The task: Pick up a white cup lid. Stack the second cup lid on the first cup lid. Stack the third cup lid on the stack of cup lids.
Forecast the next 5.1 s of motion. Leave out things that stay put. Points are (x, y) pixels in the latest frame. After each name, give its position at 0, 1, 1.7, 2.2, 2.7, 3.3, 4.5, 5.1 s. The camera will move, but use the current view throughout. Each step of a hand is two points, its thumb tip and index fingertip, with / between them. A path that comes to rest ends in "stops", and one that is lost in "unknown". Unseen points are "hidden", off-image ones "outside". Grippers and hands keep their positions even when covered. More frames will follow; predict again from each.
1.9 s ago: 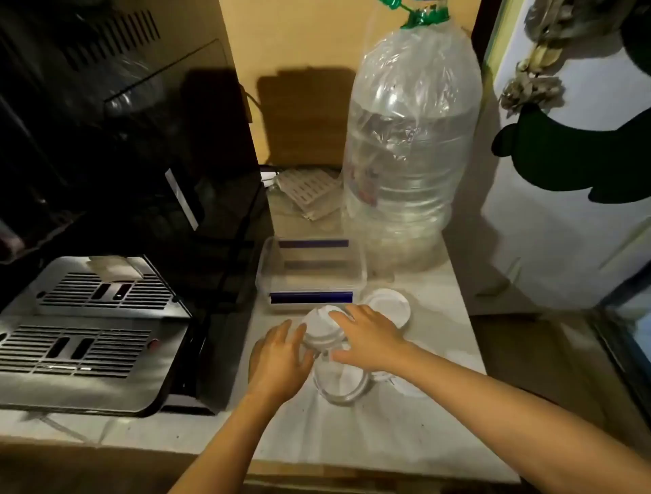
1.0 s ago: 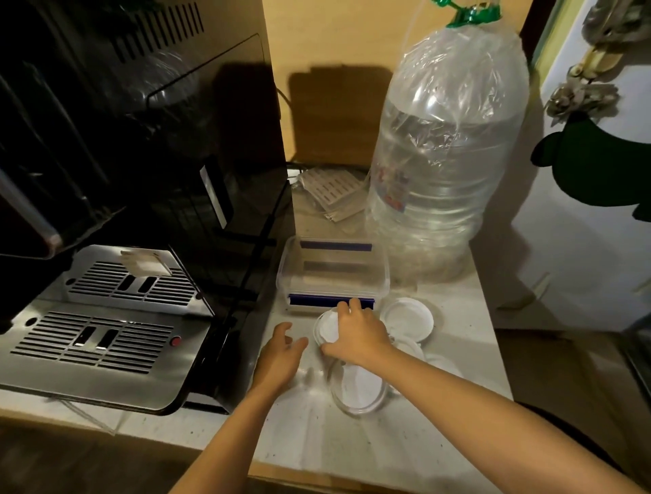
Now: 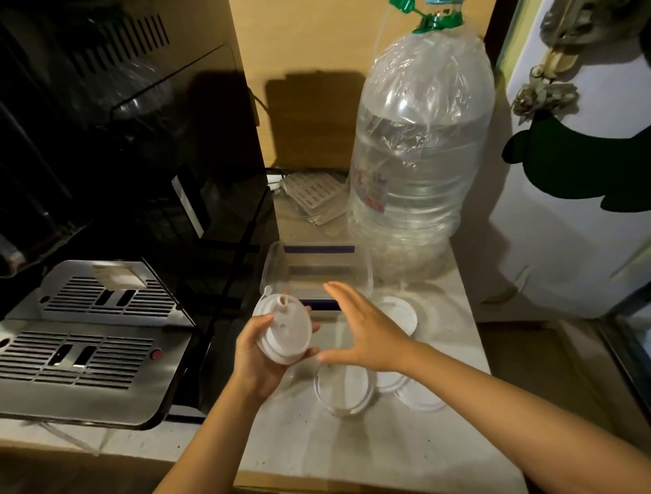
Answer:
white cup lid: (284, 329) (273, 359) (284, 346) (290, 346) (299, 350) (310, 345) (333, 310) (322, 321)
white cup lid: (344, 385) (338, 369) (304, 340) (307, 343) (310, 346) (321, 342) (341, 309) (331, 320)
white cup lid: (387, 375) (387, 375) (387, 375) (387, 375) (387, 375) (382, 352) (412, 276) (396, 322)
left hand: (280, 321)/(302, 299) (271, 343)/(288, 329) (277, 322)/(320, 315) (306, 335)/(324, 324) (306, 336)/(319, 325) (319, 322)/(328, 324) (339, 287)/(368, 286) (333, 305)/(343, 291)
right hand: (310, 354)/(319, 278) (337, 397)/(328, 335) (300, 370)/(302, 294) (302, 375)/(301, 301) (373, 372)/(383, 307) (371, 390)/(376, 333) (351, 345)/(348, 276) (389, 333)/(398, 273)

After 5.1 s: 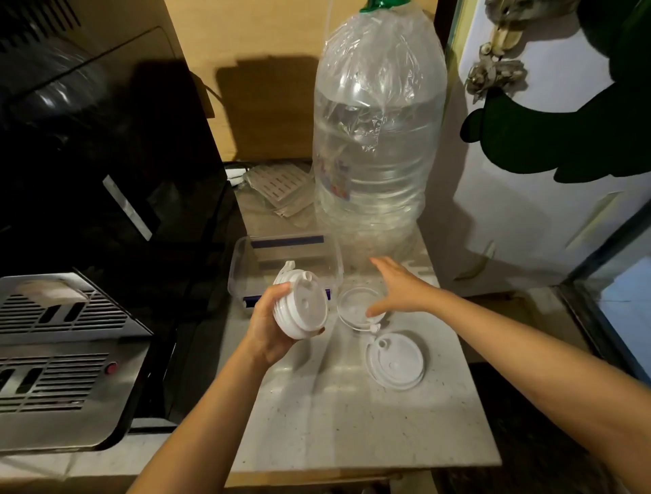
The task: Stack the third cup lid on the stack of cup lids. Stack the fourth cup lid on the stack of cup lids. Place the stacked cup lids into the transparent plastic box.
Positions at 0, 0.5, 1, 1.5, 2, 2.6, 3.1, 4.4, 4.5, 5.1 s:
white cup lid: (290, 308) (283, 320) (280, 325) (297, 321) (313, 295) (302, 276) (296, 264) (312, 320) (313, 320) (317, 292)
white cup lid: (298, 306) (291, 316) (288, 323) (305, 318) (320, 293) (308, 273) (302, 262) (319, 318) (319, 318) (323, 290)
white cup lid: (308, 303) (301, 319) (296, 318) (318, 309) (340, 275) (313, 237) (297, 200) (332, 311) (335, 311) (349, 275)
white cup lid: (361, 308) (359, 301) (360, 306) (373, 291) (364, 216) (332, 236) (319, 252) (333, 312) (334, 312) (340, 284)
white cup lid: (395, 361) (395, 361) (395, 361) (395, 361) (395, 361) (395, 361) (395, 361) (390, 358) (391, 357) (386, 275)
left hand: (297, 291)/(312, 275) (290, 299)/(301, 285) (293, 310)/(299, 294) (305, 299)/(318, 293) (321, 269)/(330, 269) (303, 246)/(322, 242) (305, 249)/(331, 239) (323, 315)/(333, 298) (325, 316)/(335, 298) (327, 282)/(343, 269)
right hand: (362, 314)/(368, 254) (336, 314)/(359, 273) (327, 310)/(358, 284) (338, 292)/(361, 270) (343, 228)/(370, 191) (312, 260)/(356, 222) (301, 277)/(315, 228) (389, 385)/(381, 325) (390, 383)/(383, 325) (374, 301)/(377, 241)

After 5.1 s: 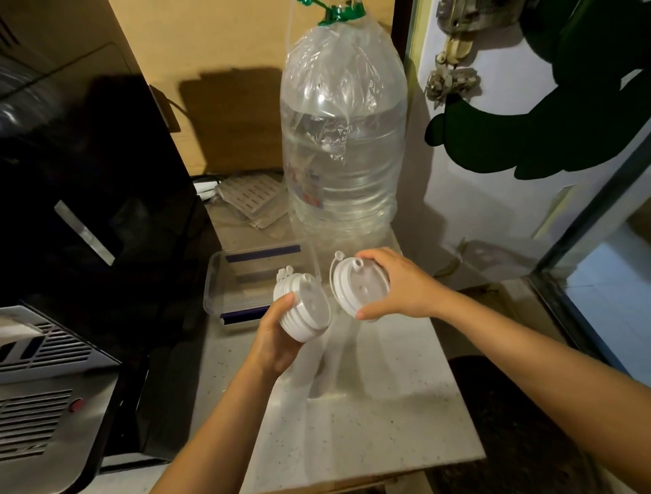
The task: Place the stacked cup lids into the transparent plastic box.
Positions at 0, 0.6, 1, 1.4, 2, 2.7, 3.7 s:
white cup lid: (292, 311) (282, 286) (272, 268) (269, 263) (262, 257) (254, 247) (263, 282)
white cup lid: (298, 309) (288, 284) (278, 266) hidden hidden hidden hidden
white cup lid: (305, 306) (295, 282) (284, 264) hidden hidden hidden hidden
white cup lid: (313, 301) (300, 279) (290, 262) hidden hidden hidden hidden
white cup lid: (360, 286) (310, 274) (297, 255) (287, 246) (275, 240) (262, 230) (264, 271)
left hand: (301, 301)/(318, 285) (293, 273)/(314, 257) (282, 261)/(306, 246) (268, 248)/(296, 234) (254, 241)/(283, 227) (249, 224)/(264, 225) (254, 276)/(253, 278)
right hand: (350, 314)/(349, 254) (299, 298)/(301, 248) (286, 286)/(288, 236) (280, 280)/(280, 226) (275, 280)/(266, 216) (263, 269)/(259, 209) (272, 302)/(269, 259)

